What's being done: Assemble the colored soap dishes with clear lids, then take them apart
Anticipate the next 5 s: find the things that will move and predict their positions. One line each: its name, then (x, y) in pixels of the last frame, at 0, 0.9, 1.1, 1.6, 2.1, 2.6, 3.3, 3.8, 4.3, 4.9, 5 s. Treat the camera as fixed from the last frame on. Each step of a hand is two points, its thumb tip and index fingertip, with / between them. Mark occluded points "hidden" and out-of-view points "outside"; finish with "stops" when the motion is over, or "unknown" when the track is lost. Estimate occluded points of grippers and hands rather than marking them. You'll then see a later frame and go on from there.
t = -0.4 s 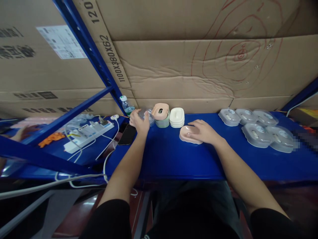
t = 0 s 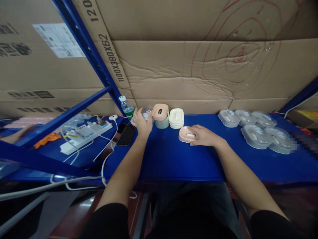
pink soap dish: (189, 134) (186, 131) (186, 131) (185, 130) (189, 126) (158, 109) stops
cream drain insert: hidden hidden hidden (190, 143) (190, 143) (188, 141) (184, 117) (175, 114) stops
clear plastic lid: (229, 117) (229, 117) (229, 117) (229, 117) (229, 117) (229, 117) (229, 117) (229, 117) (227, 117) (205, 123) (204, 123)
gray soap dish: (229, 120) (229, 120) (229, 120) (229, 120) (229, 120) (229, 120) (229, 120) (229, 120) (226, 119) (205, 127) (204, 128)
left hand: (149, 114)/(143, 109) (181, 138)/(179, 121) (182, 142)/(179, 122) (176, 131)/(177, 127) (183, 140)/(180, 127) (161, 118)/(151, 109) (163, 118)/(152, 107) (164, 118)/(152, 108) (165, 120)/(155, 108) (171, 122)/(161, 109) (173, 123)/(163, 110)

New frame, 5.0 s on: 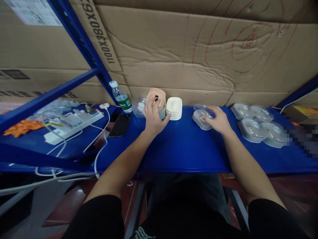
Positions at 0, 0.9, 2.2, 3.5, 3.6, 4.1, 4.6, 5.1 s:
clear plastic lid: (203, 115) (178, 101) (141, 104) stops
gray soap dish: (203, 120) (200, 119) (203, 119) (183, 131) (183, 130) (183, 129) (182, 126) (168, 110)
left hand: (170, 114)/(160, 99) (174, 119)/(167, 112) (146, 104)/(138, 96) (181, 141)/(185, 125) (181, 140)/(185, 125) (181, 140)/(184, 119) (182, 137)/(183, 117) (172, 126)/(162, 101)
right hand: (203, 116)/(205, 108) (210, 107)/(201, 109) (198, 128)/(201, 116) (187, 140)/(187, 134) (187, 140)/(187, 134) (185, 143)/(180, 120) (186, 140)/(185, 112) (194, 126)/(194, 125)

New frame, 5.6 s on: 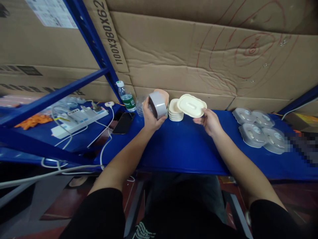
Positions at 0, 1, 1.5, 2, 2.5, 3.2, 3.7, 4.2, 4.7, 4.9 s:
gray soap dish: (158, 105) (162, 106) (171, 111) (166, 97) (160, 95) (161, 97) stops
cream drain insert: (192, 106) (178, 104) stops
clear plastic lid: (253, 133) (253, 133) (253, 133) (253, 133) (253, 133) (253, 133) (222, 125) (202, 126) (193, 131) (150, 104)
gray soap dish: (253, 137) (253, 137) (253, 137) (253, 137) (253, 137) (253, 137) (221, 129) (200, 134) (194, 134) (195, 134)
left hand: (166, 120)/(147, 97) (169, 123)/(155, 98) (160, 110)/(168, 107) (149, 101)/(152, 100) unknown
right hand: (201, 107)/(200, 111) (179, 113)/(180, 115) (171, 127)/(178, 106) (167, 111)/(169, 110) (161, 106)/(162, 98) (228, 110)/(236, 107) (209, 124)/(216, 112) (199, 136)/(198, 116) (191, 147)/(191, 115) (195, 133)/(200, 109)

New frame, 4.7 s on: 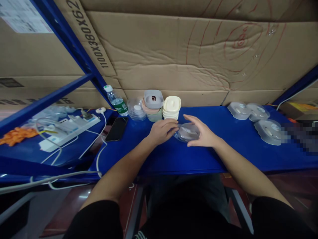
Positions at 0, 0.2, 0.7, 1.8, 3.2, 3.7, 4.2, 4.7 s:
gray soap dish: (154, 99) (154, 99) (154, 99) (169, 102) (153, 97) (153, 96) (152, 95) (155, 102)
clear plastic lid: (187, 131) (139, 107) (126, 103) (134, 110) stops
left hand: (177, 129)/(177, 127) (140, 111)/(139, 107) (131, 102)/(118, 92) (162, 109)/(163, 103) (159, 108)/(152, 99) (162, 105)/(147, 95) (173, 113)/(165, 101) (186, 142)/(189, 121)
right hand: (187, 148)/(184, 115) (191, 133)/(194, 108) (191, 131)/(189, 115) (189, 137)/(187, 123) (190, 139)/(187, 123) (190, 138)/(187, 123) (193, 144)/(187, 122) (191, 141)/(186, 122)

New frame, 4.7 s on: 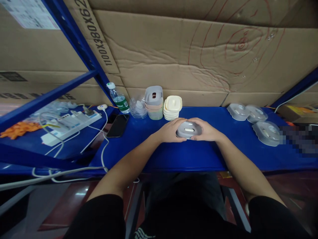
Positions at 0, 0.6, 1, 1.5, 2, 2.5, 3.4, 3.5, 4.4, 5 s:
gray soap dish: (189, 129) (184, 115) (144, 91) (153, 94) (154, 91) stops
cream drain insert: hidden (188, 134) (189, 134) (188, 129) (186, 124) (189, 99) (173, 102) stops
left hand: (185, 140)/(189, 120) (181, 125)/(175, 115) (152, 102)/(135, 90) (156, 104)/(143, 90) (164, 103)/(152, 90) (162, 103)/(143, 88) (161, 103)/(143, 91) (162, 104)/(144, 91) (158, 103)/(146, 91) (160, 106)/(145, 93)
right hand: (190, 140)/(186, 121) (195, 132)/(197, 105) (198, 147)/(189, 128) (195, 139)/(192, 129) (192, 133)/(195, 126) (188, 109)/(195, 104) (166, 111)/(173, 101) (167, 111)/(173, 100) (228, 104)/(233, 101) (221, 106)/(227, 101)

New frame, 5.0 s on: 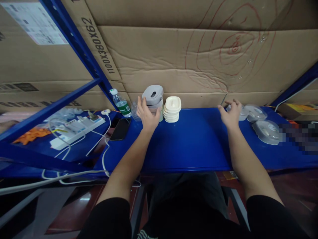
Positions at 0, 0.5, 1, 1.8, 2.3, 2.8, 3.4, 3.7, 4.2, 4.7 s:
clear plastic lid: (239, 112) (236, 110) (210, 117) (185, 135) (165, 136) (156, 135) (146, 133) (141, 132) stops
gray soap dish: (240, 115) (235, 112) (210, 121) (203, 121) (203, 122) (196, 125) (192, 127) (192, 127) (183, 131) (184, 130)
left hand: (160, 109)/(145, 97) (178, 125)/(180, 121) (178, 124)/(179, 119) (185, 134)/(185, 127) (161, 131)/(158, 135) unknown
right hand: (219, 106)/(225, 102) (224, 116)/(234, 109) (206, 122)/(204, 113) (188, 125)/(186, 124) (197, 121)/(199, 112) (194, 134)/(192, 121) (191, 138)/(187, 127) (191, 138)/(187, 127) (185, 140)/(179, 129) (186, 138)/(181, 128)

